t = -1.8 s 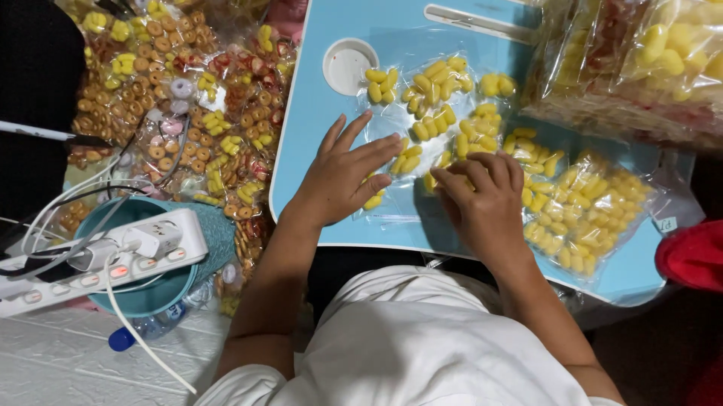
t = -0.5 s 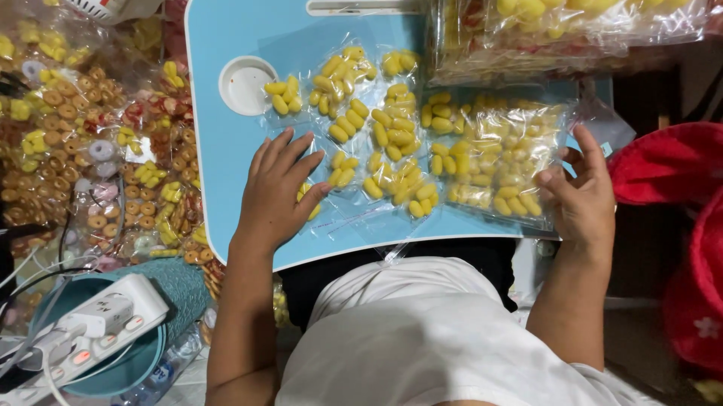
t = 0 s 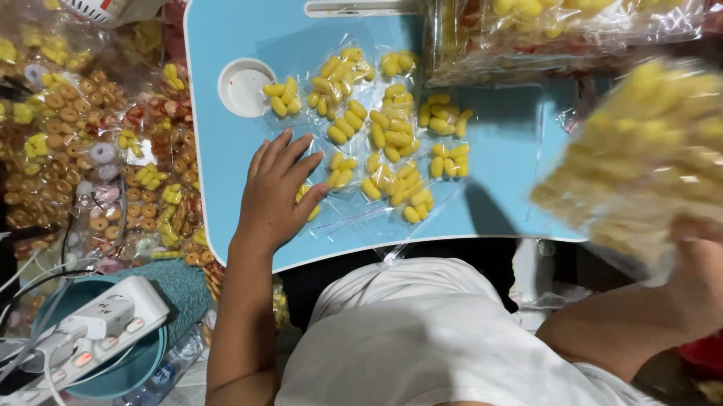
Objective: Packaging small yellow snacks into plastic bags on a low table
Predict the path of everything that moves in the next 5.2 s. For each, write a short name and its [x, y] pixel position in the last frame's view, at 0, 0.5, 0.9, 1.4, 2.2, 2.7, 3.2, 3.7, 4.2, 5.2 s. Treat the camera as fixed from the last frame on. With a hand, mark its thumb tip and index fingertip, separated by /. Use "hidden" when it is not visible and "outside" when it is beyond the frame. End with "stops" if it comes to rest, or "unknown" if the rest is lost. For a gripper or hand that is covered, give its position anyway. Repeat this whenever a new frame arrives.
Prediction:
large filled bag of yellow snack packets: [635, 158] [650, 94] outside hidden hidden hidden hidden hidden hidden hidden
small yellow snack packet: [281, 97] [281, 97] [281, 97] [281, 97] [281, 97] [270, 103] [287, 118] [287, 118] [287, 118] [308, 102]
small yellow snack packet: [354, 64] [354, 64] [354, 64] [354, 64] [354, 64] [334, 76] [300, 97] stops
small yellow snack packet: [308, 201] [308, 201] [308, 201] [308, 201] [308, 201] [308, 201] [308, 201] [308, 201] [308, 201] [323, 184]
small yellow snack packet: hidden hidden hidden hidden [412, 144] [415, 168] [419, 194] [473, 202] [474, 200] [476, 196]
small yellow snack packet: [396, 64] [396, 64] [396, 64] [396, 64] [396, 64] [396, 64] [396, 64] [396, 64] [405, 110] [432, 144]
small yellow snack packet: hidden hidden hidden hidden [407, 98] [407, 98] [367, 123] [442, 127] [511, 113] [511, 113]
small yellow snack packet: [444, 115] [444, 115] [444, 115] [444, 115] [522, 121] [533, 134] stops
small yellow snack packet: [393, 134] [393, 134] [393, 134] [387, 133] [467, 142] [534, 149] stops
small yellow snack packet: [341, 170] [341, 170] [341, 170] [338, 170] [473, 146] [468, 147] [468, 147] [488, 157] [513, 168] [545, 175]
small yellow snack packet: [389, 179] [389, 179] [389, 179] [430, 172] [500, 161] [554, 207] stops
small yellow snack packet: [417, 204] [417, 204] [417, 204] [456, 208] [517, 213] [541, 228] stops
left hand: [327, 185]/[321, 156] [327, 187]/[322, 158] [325, 187]/[320, 158] [323, 187]/[319, 157] [326, 185]/[322, 157] [327, 186]/[319, 164] [324, 181]/[315, 159] [313, 173]/[305, 156] [314, 169]/[303, 152] [336, 114]/[311, 101]

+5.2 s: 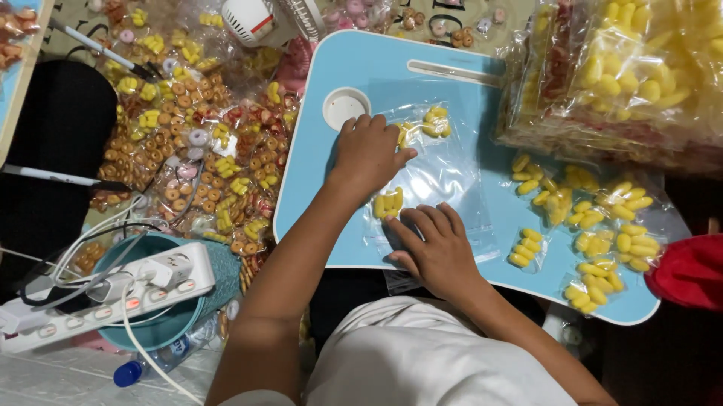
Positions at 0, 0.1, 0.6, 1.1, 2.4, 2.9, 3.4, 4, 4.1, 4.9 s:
large clear plastic bag: [429, 175] [429, 175] [429, 175] [429, 175] [426, 153] [423, 153] [432, 155] [429, 172] [429, 176] [426, 181]
small yellow snack packet: [403, 133] [408, 130] [415, 125] [419, 127] [417, 109] [417, 109] [417, 109] [425, 137] [419, 148] [418, 144]
small yellow snack packet: [436, 122] [436, 122] [436, 122] [436, 122] [436, 122] [436, 122] [436, 122] [458, 120] [450, 127] [443, 132]
small yellow snack packet: [389, 204] [406, 199] [437, 172] [440, 186] [508, 188] stops
left hand: [412, 152]/[392, 137] [411, 148]/[396, 131] [406, 138]/[399, 130] [408, 144]/[407, 131] [440, 241]/[429, 220] [447, 209]/[436, 214] [450, 199]/[449, 205] [474, 255]/[475, 254] [475, 272]/[475, 266] [427, 155]/[424, 118]
right hand: [389, 254]/[387, 217] [400, 241]/[401, 210] [423, 215]/[433, 180] [427, 215]/[432, 192] [460, 227]/[455, 226] [477, 228]/[465, 224] [469, 256]/[450, 235] [436, 242]/[438, 203] [428, 245]/[435, 197] [401, 215]/[412, 174]

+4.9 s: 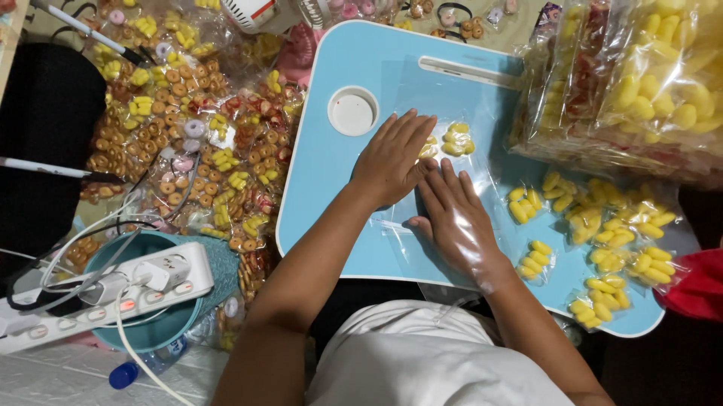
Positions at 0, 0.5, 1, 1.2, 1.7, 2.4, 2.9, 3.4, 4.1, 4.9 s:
large clear plastic bag: [441, 197] [440, 196] [440, 199] [440, 198] [442, 190] [435, 172] [432, 170] [438, 167] [433, 175] [438, 192]
small yellow snack packet: [428, 148] [436, 145] [436, 147] [435, 142] [434, 128] [438, 116] [438, 116] [438, 116] [438, 116] [424, 155]
small yellow snack packet: [458, 140] [464, 136] [462, 138] [461, 138] [467, 128] [469, 114] [469, 114] [469, 114] [469, 114] [455, 144]
small yellow snack packet: [583, 223] [583, 223] [583, 223] [583, 223] [583, 223] [574, 221] [568, 221] [535, 282] [501, 250] [462, 226]
left hand: [438, 160]/[434, 118] [444, 169]/[436, 125] [446, 170]/[439, 124] [452, 168]/[437, 157] [446, 166]/[436, 146] [444, 222]/[419, 208] [430, 235]/[420, 225] [462, 208]/[457, 210] [471, 236]/[480, 227] [468, 210]/[470, 187]
right hand: [407, 220]/[419, 177] [410, 222]/[427, 174] [408, 216]/[422, 173] [409, 215]/[423, 172] [416, 232]/[431, 183] [541, 243]/[544, 214] [570, 234]/[565, 207] [553, 286]/[565, 273] [500, 255]/[502, 223] [473, 227]/[473, 197]

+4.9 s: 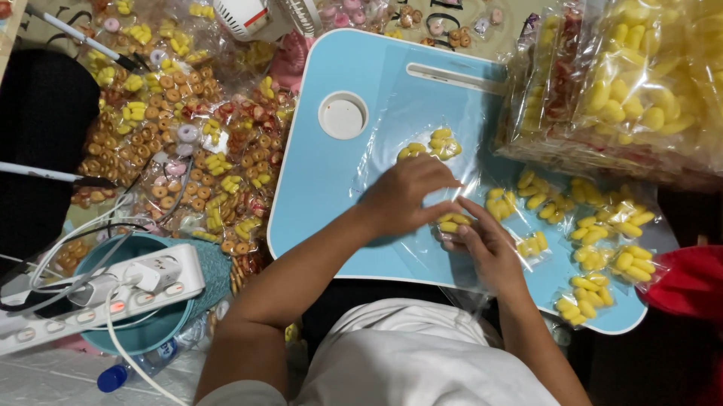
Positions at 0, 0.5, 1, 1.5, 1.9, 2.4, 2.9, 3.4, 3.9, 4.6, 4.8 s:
large clear plastic bag: [429, 192] [438, 204] [433, 204] [430, 209] [435, 209] [436, 210] [434, 200] stops
small yellow snack packet: [531, 245] [531, 245] [531, 245] [531, 245] [531, 245] [531, 245] [531, 245] [522, 243] [515, 241] [695, 113] [652, 174]
small yellow snack packet: [453, 224] [430, 192] [403, 186] [392, 186] [397, 174] [396, 176] [395, 166] [395, 156] stops
left hand: [458, 208]/[459, 186] [400, 145]/[412, 138] [406, 147]/[416, 140] [400, 160]/[413, 147] [409, 185]/[415, 151] [388, 192]/[413, 147] [383, 176]/[409, 140] [371, 159]/[404, 133] [377, 162]/[408, 136] stops
right hand: [464, 226]/[464, 197] [445, 207]/[447, 178] [422, 198]/[419, 180] [415, 213]/[404, 203] [423, 214]/[406, 190] [415, 226]/[400, 197] [498, 285]/[477, 271] [514, 261]/[504, 236] [515, 262]/[512, 232] [676, 159]/[662, 164] [663, 185]/[649, 166]

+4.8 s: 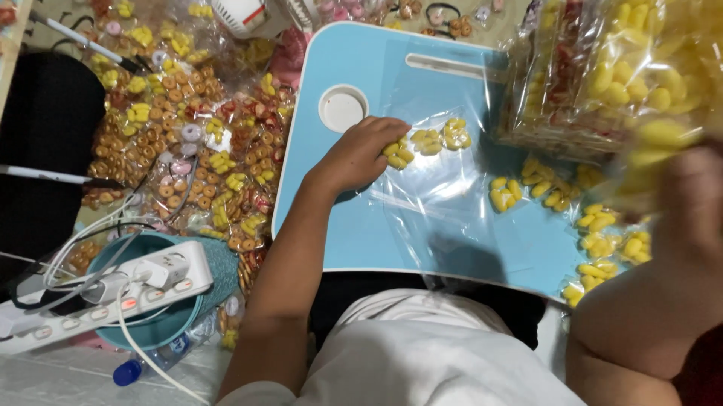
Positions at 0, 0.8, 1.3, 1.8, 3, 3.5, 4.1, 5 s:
small yellow snack packet: [655, 158] [491, 253] [481, 238] [492, 212] [426, 188] [405, 177] [403, 171] [391, 176]
left hand: [377, 158]/[410, 132] [386, 158]/[408, 130] [393, 162]/[410, 131] [393, 166]/[408, 132] [388, 169]/[404, 132] [386, 179]/[407, 136] [372, 149]/[402, 130] [379, 151]/[387, 140]
right hand: [667, 169]/[653, 150] [500, 263]/[505, 218] [497, 256]/[493, 227] [508, 222]/[505, 203] [450, 196]/[437, 185] [424, 189]/[407, 163] [422, 180]/[417, 156] [414, 192]/[400, 168]

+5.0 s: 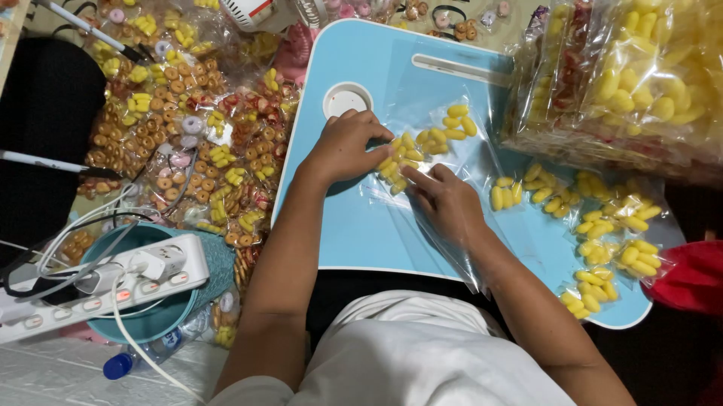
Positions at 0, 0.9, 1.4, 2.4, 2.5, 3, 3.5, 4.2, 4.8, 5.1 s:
left hand: [383, 150]/[391, 140] [398, 157]/[401, 130] [400, 156]/[401, 128] [402, 156]/[401, 129] [402, 157]/[401, 129] [400, 156]/[401, 129] [401, 155]/[400, 130] [399, 155]/[400, 131] [395, 144]/[400, 134] [392, 150]/[399, 134]

